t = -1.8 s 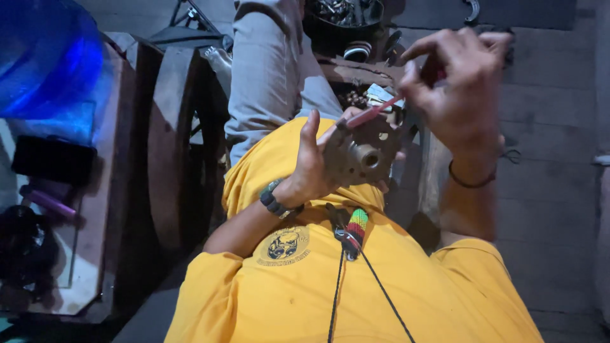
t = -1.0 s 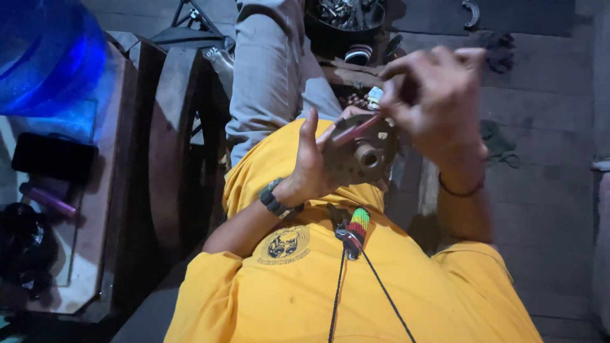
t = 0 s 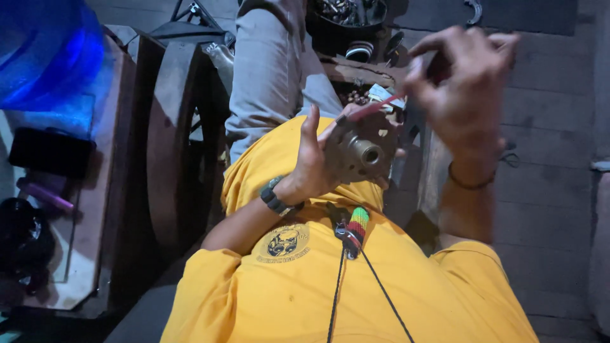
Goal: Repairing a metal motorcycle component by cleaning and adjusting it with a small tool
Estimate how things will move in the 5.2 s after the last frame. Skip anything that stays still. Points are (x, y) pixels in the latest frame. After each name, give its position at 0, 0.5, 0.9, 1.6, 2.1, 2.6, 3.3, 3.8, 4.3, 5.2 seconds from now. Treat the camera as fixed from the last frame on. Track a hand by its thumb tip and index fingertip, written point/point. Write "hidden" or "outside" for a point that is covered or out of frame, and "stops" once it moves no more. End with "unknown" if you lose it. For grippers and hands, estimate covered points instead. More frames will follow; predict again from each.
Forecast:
small red-handled brush: (391, 100) (375, 118) (385, 114) (371, 116) (390, 97) (386, 104) (392, 101) (374, 119) (394, 99) (391, 110)
right hand: (411, 68)/(410, 58) (388, 85)/(389, 74) (396, 80)/(394, 70) (386, 80)/(383, 69) (406, 67)/(406, 58) (399, 74)/(397, 63) (410, 69)/(410, 59) (387, 84)/(385, 74) (415, 66)/(412, 56) (403, 76)/(405, 63)

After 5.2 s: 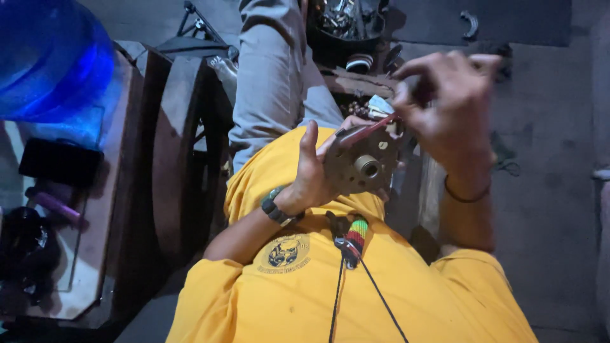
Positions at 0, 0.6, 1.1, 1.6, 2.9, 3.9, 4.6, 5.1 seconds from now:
small red-handled brush: (387, 120) (373, 129) (394, 108) (372, 129) (372, 128) (373, 127) (369, 129) (391, 109)
right hand: (398, 88)/(399, 76) (385, 94)/(386, 88) (410, 82)/(408, 70) (383, 95)/(385, 87) (388, 94)/(387, 85) (390, 93)/(388, 86) (387, 94)/(385, 84) (408, 81)/(410, 73)

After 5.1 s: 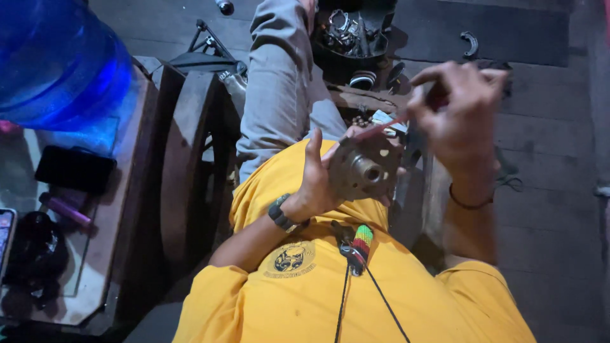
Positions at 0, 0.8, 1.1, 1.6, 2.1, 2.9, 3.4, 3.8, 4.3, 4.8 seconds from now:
round perforated metal clutch plate: (364, 168) (366, 169) (360, 164) (338, 131) (335, 133) (340, 136) (340, 139) (337, 140) (334, 137) (326, 131)
small red-handled brush: (393, 123) (387, 132) (394, 120) (388, 94) (372, 103) (372, 103) (375, 103) (365, 118) (360, 128) (360, 120)
left hand: (318, 129)/(383, 132) (322, 127)/(379, 141) (324, 129)/(378, 126) (304, 120)/(340, 104) (295, 112)/(344, 98) (302, 115)/(350, 104) (293, 113)/(350, 107) (288, 116)/(346, 110) (285, 114)/(348, 111) (288, 113)/(338, 104)
right hand: (409, 97)/(411, 90) (404, 103)/(405, 94) (406, 89)/(414, 85) (405, 100)/(403, 93) (381, 115)/(387, 113) (382, 114)/(388, 111) (391, 113)/(393, 115) (386, 119)/(392, 120) (382, 124)/(383, 127) (359, 143)/(374, 112)

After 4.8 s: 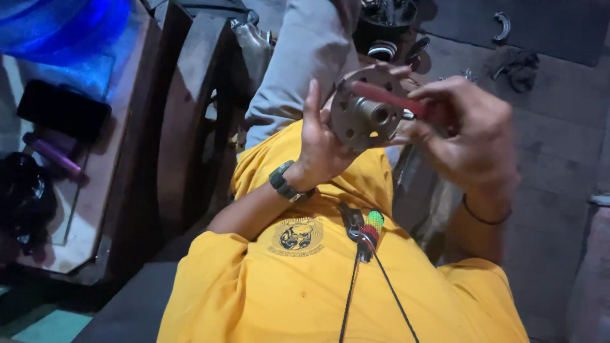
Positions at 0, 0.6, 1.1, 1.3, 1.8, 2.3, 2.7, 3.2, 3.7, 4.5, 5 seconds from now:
round perforated metal clutch plate: (368, 110) (327, 66) (301, 10) (271, 11) (271, 7) (255, 34) (244, 50) (268, 61) stops
small red-handled brush: (402, 102) (382, 64) outside outside (278, 5) (254, 14) (241, 19) (301, 22) (442, 27) (449, 53) (413, 54)
silver metal cover: (253, 46) (253, 46) (253, 46) (253, 46) (254, 48) (184, 44) (137, 64) (208, 67) (387, 58) (368, 73) (338, 64)
left hand: (317, 81)/(376, 79) (301, 72)/(316, 59) (281, 70)/(245, 39) (276, 73)/(248, 42) (278, 72)/(252, 25) (250, 50)/(133, 13) (203, 67)/(86, 43) (178, 31)/(172, 2) (385, 69)/outside (295, 59)/(339, 41) (278, 55)/(328, 31)
right hand: (396, 128)/(419, 94) (362, 81)/(382, 54) (318, 3)/outside (279, 6)/outside outside (265, 16)/(288, 18) (253, 55)/(261, 40) (280, 19)/(284, 19) (379, 67)/(397, 26) (410, 56)/(403, 51) (426, 78)/(428, 40)

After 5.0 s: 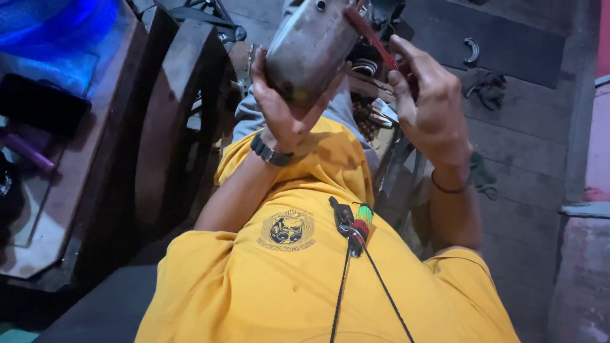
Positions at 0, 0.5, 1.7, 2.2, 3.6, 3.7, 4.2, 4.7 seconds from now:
small red-handled brush: (382, 51) (365, 63) (359, 71) (373, 66) (386, 108) (395, 103) (390, 105) (365, 124)
silver metal cover: (311, 50) (312, 51) (323, 57) (331, 61) (345, 76) (345, 77) (348, 83) (347, 83)
left hand: (259, 50)/(307, 33) (268, 55)/(300, 42) (279, 64)/(309, 52) (284, 71)/(313, 67) (293, 78)/(328, 79) (294, 79)/(330, 80) (297, 81)/(330, 83) (300, 79)/(330, 81)
right hand: (395, 74)/(395, 39) (373, 86)/(372, 61) (374, 101)/(368, 78) (386, 93)/(380, 71) (392, 134)/(392, 112) (398, 129)/(403, 108) (395, 132)/(401, 106) (380, 149)/(372, 125)

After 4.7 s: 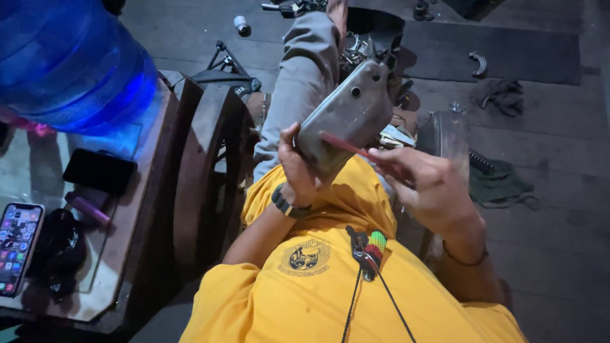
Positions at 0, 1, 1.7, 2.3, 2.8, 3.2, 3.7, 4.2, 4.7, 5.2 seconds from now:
small red-handled brush: (364, 153) (365, 147) (371, 139) (354, 149) (359, 145) (346, 153) (480, 89) (493, 93) (403, 124) (368, 133)
left hand: (302, 122)/(329, 120) (298, 127)/(320, 124) (297, 127)/(316, 121) (296, 124)/(318, 120) (298, 125)/(316, 124) (300, 122)/(317, 119) (294, 124)/(321, 116) (298, 124)/(316, 121) stops
right hand: (382, 174)/(370, 154) (382, 171)/(376, 154) (383, 161)/(383, 149) (372, 169)/(367, 154) (375, 168)/(369, 150) (359, 168)/(356, 154) (495, 125)/(466, 122) (505, 130)/(485, 138) (407, 126)/(393, 111) (384, 147)/(386, 142)

